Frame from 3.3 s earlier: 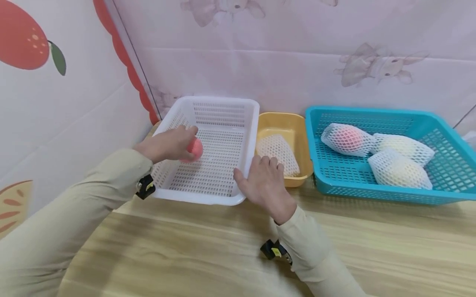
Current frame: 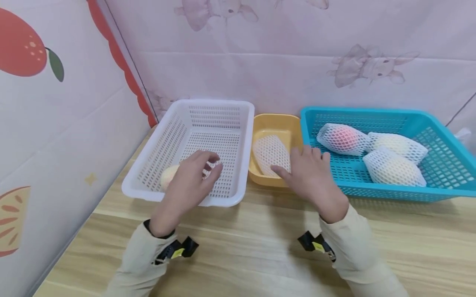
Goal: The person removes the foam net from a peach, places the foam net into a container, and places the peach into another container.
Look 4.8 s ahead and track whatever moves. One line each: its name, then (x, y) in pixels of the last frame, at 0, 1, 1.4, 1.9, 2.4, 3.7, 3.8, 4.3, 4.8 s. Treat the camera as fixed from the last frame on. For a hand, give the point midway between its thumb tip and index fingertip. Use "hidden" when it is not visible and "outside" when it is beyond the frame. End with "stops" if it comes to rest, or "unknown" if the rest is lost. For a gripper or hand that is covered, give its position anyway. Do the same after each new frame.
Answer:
yellow peach with pink tip: (398, 171) (398, 171) (395, 167) (395, 166) (391, 166) (395, 152) (397, 147) (385, 145) (379, 145)
white foam net sleeve: (393, 169) (393, 169) (385, 164) (384, 163) (382, 163) (386, 148) (388, 144) (375, 142) (369, 143)
left hand: (219, 164) (296, 168) (313, 171) (313, 169) (314, 170) (306, 162) (304, 163) (293, 162) (276, 160)
right hand: (280, 165) (380, 166) (395, 165) (388, 168) (387, 177) (383, 149) (382, 146) (368, 144) (363, 144)

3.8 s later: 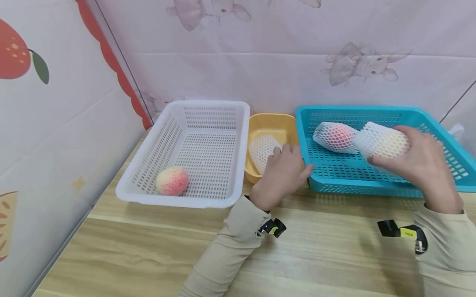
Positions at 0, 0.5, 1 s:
yellow peach with pink tip: (391, 145) (379, 143) (373, 143)
white foam net sleeve: (382, 143) (368, 141) (362, 142)
left hand: (300, 163) (288, 161) (271, 160)
right hand: (377, 144) (363, 142) (358, 142)

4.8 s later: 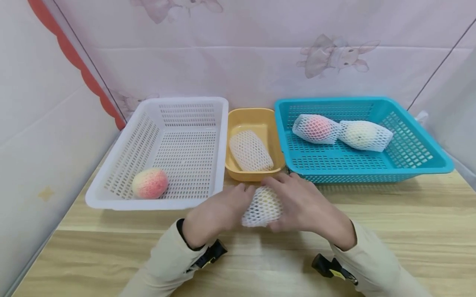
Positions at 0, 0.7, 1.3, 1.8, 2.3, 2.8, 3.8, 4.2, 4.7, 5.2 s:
yellow peach with pink tip: (269, 205) (275, 208) (277, 208) (276, 208) (267, 208) (281, 178) (269, 172) (263, 171) (254, 169) (244, 164)
white foam net sleeve: (262, 207) (269, 209) (271, 209) (271, 209) (263, 209) (275, 180) (271, 179) (269, 179) (264, 174) (255, 167)
left hand: (243, 203) (243, 200) (244, 208) (244, 210) (243, 199) (250, 176) (264, 180) (263, 179) (252, 174) (246, 169)
right hand: (261, 204) (262, 211) (274, 205) (274, 210) (267, 208) (275, 181) (272, 178) (274, 177) (278, 170) (282, 163)

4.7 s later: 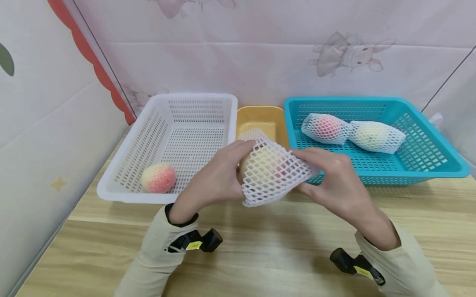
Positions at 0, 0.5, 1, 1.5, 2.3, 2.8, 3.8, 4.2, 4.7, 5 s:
yellow peach with pink tip: (263, 167) (253, 162) (247, 158) (241, 153) (218, 141) (210, 138) (209, 139) (209, 139) (211, 141) (192, 146)
white foam net sleeve: (273, 172) (264, 166) (265, 160) (271, 155) (282, 134) (268, 128) (264, 145) (261, 141) (266, 145) (266, 145)
left hand: (261, 173) (255, 168) (244, 159) (240, 155) (220, 143) (212, 141) (211, 141) (211, 141) (213, 144) (196, 146)
right hand: (287, 170) (292, 162) (297, 156) (304, 151) (305, 140) (263, 148) (245, 165) (249, 152) (239, 153) (233, 157)

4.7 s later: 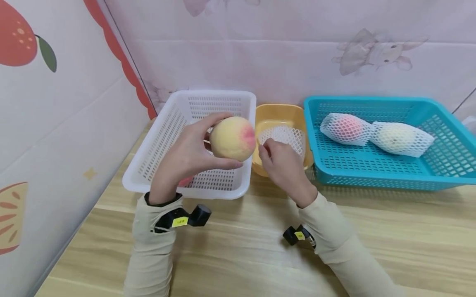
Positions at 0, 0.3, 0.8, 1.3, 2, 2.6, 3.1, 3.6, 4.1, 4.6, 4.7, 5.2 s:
yellow peach with pink tip: (233, 139) (214, 142) (205, 149) (203, 149) (202, 150) (207, 157) (210, 160) (218, 176) stops
left hand: (234, 141) (217, 143) (206, 150) (204, 151) (203, 152) (207, 159) (208, 163) (206, 165) (208, 165) stops
right hand: (258, 151) (251, 155) (242, 165) stops

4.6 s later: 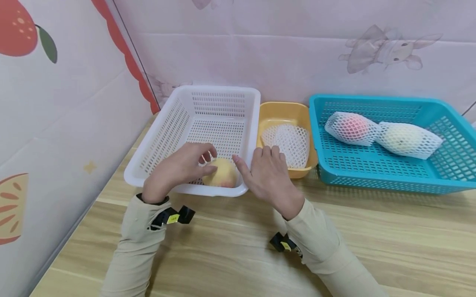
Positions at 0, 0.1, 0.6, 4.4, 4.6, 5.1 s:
left hand: (212, 165) (212, 164) (213, 164) (318, 163) stops

